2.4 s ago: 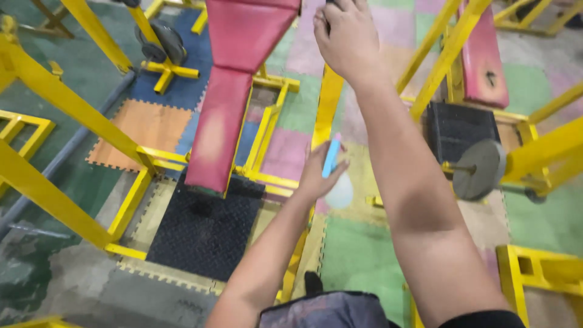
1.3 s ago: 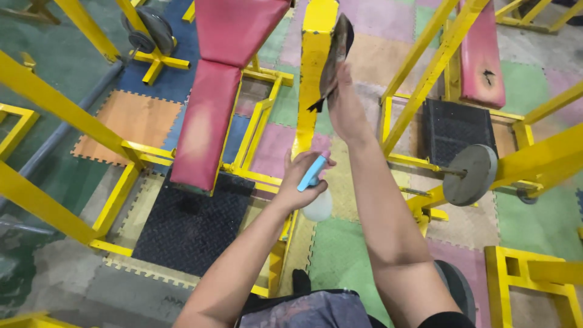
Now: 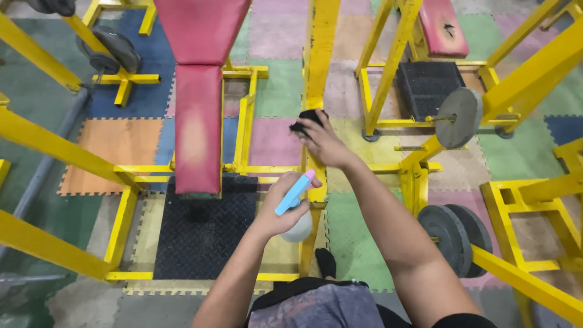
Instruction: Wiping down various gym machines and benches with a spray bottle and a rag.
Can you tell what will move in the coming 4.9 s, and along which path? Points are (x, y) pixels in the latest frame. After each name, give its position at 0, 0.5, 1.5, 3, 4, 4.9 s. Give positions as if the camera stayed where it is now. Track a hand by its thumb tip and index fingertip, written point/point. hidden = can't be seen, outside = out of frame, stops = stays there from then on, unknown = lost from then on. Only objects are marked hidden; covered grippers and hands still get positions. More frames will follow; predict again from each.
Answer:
spray bottle with blue and pink top: (295, 209) (298, 192) (292, 192) (303, 176) (299, 182) (299, 181)
dark rag: (309, 121) (311, 136) (313, 141) (322, 153) (313, 142) (316, 140)
left hand: (307, 205)/(316, 185) (305, 184)/(296, 172) (304, 182)/(300, 164) (313, 175)/(303, 158) stops
right hand: (302, 140)/(293, 131) (305, 159)/(295, 147) (301, 162)/(303, 134) (317, 167)/(316, 150) (311, 162)/(310, 140) (317, 153)/(318, 132)

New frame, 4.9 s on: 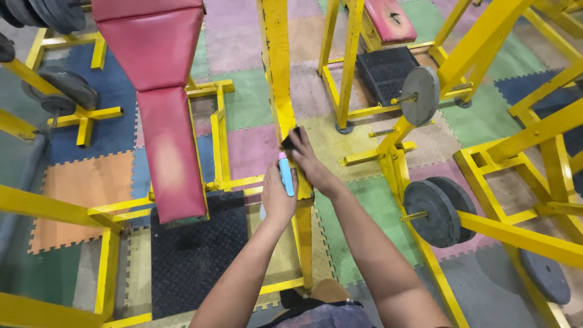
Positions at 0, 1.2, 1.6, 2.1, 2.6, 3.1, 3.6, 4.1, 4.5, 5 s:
spray bottle with blue and pink top: (283, 182) (280, 219) (286, 229) (291, 219) (292, 215) (293, 220) (299, 242) (299, 302) (303, 289) (279, 264)
dark rag: (291, 139) (325, 185) (290, 183) (289, 161) (282, 115) (290, 126) (298, 169) (311, 272) (320, 251) (308, 214)
left hand: (293, 171)/(279, 160) (285, 199)/(279, 188) (289, 205)/(281, 189) (292, 200)/(286, 186) (292, 199)/(288, 187) (293, 205)/(289, 191) (301, 232)/(289, 215) (306, 300)/(298, 279) (308, 289)/(302, 272) (284, 263)/(279, 246)
right hand: (295, 152)/(292, 131) (335, 179)/(317, 171) (287, 206)/(282, 181) (282, 179)/(278, 160) (274, 136)/(272, 124) (278, 152)/(282, 146) (281, 200)/(286, 193) (306, 251)/(295, 260) (324, 233)/(308, 234) (319, 203)/(308, 195)

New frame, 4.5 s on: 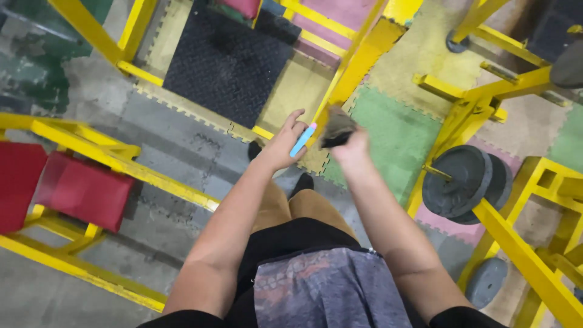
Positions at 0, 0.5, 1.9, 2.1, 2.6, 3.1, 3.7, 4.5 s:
spray bottle with blue and pink top: (300, 143) (294, 106) (265, 88) (263, 96) (243, 111) (208, 103) (149, 71) outside
dark rag: (337, 128) (359, 80) (327, 34) (342, 72) (275, 113) (229, 77) (163, 44) outside
left hand: (304, 146)/(310, 128) (299, 109)/(306, 89) (273, 96)/(285, 82) (271, 104)/(281, 87) (252, 116)/(257, 98) (219, 106)/(217, 90) (154, 77)/(150, 59) outside
right hand: (354, 116)/(339, 105) (381, 75)/(375, 59) (315, 57)/(325, 34) (324, 89)/(339, 76) (282, 114)/(278, 118) (243, 83)/(229, 82) (171, 43)/(162, 44) outside

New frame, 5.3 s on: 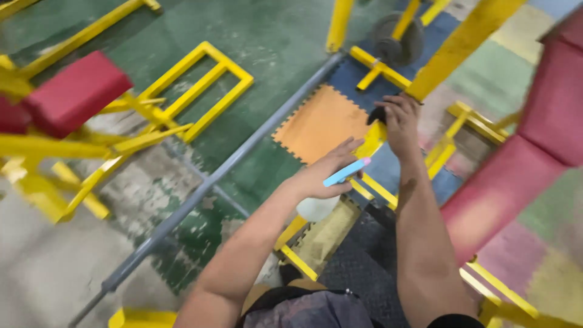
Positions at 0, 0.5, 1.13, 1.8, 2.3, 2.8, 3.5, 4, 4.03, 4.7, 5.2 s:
spray bottle with blue and pink top: (332, 187) (324, 195) (290, 179) (300, 171) (300, 186) (299, 204) (295, 211) (282, 210) (280, 212) (260, 214) (243, 217)
dark rag: (383, 112) (375, 135) (383, 123) (346, 166) (342, 171) (327, 211) (314, 219) (303, 232) (302, 233) (292, 245) (289, 202)
left hand: (347, 191)/(358, 176) (333, 197)/(347, 192) (298, 180)/(313, 173) (319, 167)/(325, 159) (317, 184)/(320, 175) (303, 206)/(315, 189) (301, 211)/(310, 196) (291, 216)/(298, 202) (288, 217)/(295, 204) (267, 221)/(273, 207) (250, 220)/(257, 206)
right hand: (388, 112)/(379, 107) (374, 155)/(374, 139) (370, 127)/(396, 116) (324, 176)/(343, 155) (329, 189)/(359, 178) (332, 210)/(324, 201) (328, 204)/(316, 197) (318, 218)/(309, 216) (317, 220)/(309, 217) (306, 235)/(299, 231) (289, 208)/(294, 200)

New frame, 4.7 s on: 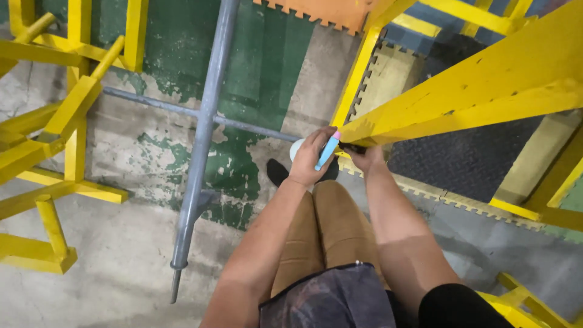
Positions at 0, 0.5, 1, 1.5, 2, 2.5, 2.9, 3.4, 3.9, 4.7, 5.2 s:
spray bottle with blue and pink top: (318, 151) (296, 166) (296, 159) (287, 150) (377, 131) outside outside outside (558, 83) (186, 25) (92, 46)
dark rag: (353, 148) (353, 111) (377, 103) (340, 128) (399, 99) outside outside outside outside outside outside
left hand: (333, 156)/(335, 132) (308, 166)/(310, 142) (311, 160)/(310, 137) (298, 154)/(297, 131) (386, 140)/(397, 102) outside outside outside outside (211, 13)/outside (104, 25)/outside
right hand: (367, 129)/(355, 126) (360, 121)/(360, 103) (382, 117)/(380, 91) (336, 144)/(337, 127) (389, 136)/(393, 104) outside outside outside outside outside outside

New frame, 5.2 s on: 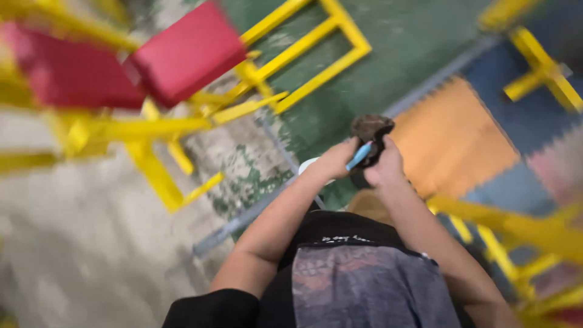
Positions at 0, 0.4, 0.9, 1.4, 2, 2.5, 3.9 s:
spray bottle with blue and pink top: (344, 160) (341, 158) (314, 180) (225, 218) (192, 235) (186, 231) (195, 207)
dark rag: (372, 137) (356, 125) (311, 144) (210, 163) (141, 165) (173, 196) (219, 178)
left hand: (360, 161)/(360, 144) (350, 157)/(343, 141) (323, 178)/(308, 165) (235, 213)/(218, 202) (196, 234)/(185, 225) (190, 231)/(182, 222) (203, 204)/(194, 189)
right hand: (384, 134)/(371, 129) (366, 118)/(352, 118) (317, 135)/(304, 141) (211, 160)/(206, 162) (153, 172)/(136, 167) (184, 203)/(170, 196) (217, 170)/(216, 174)

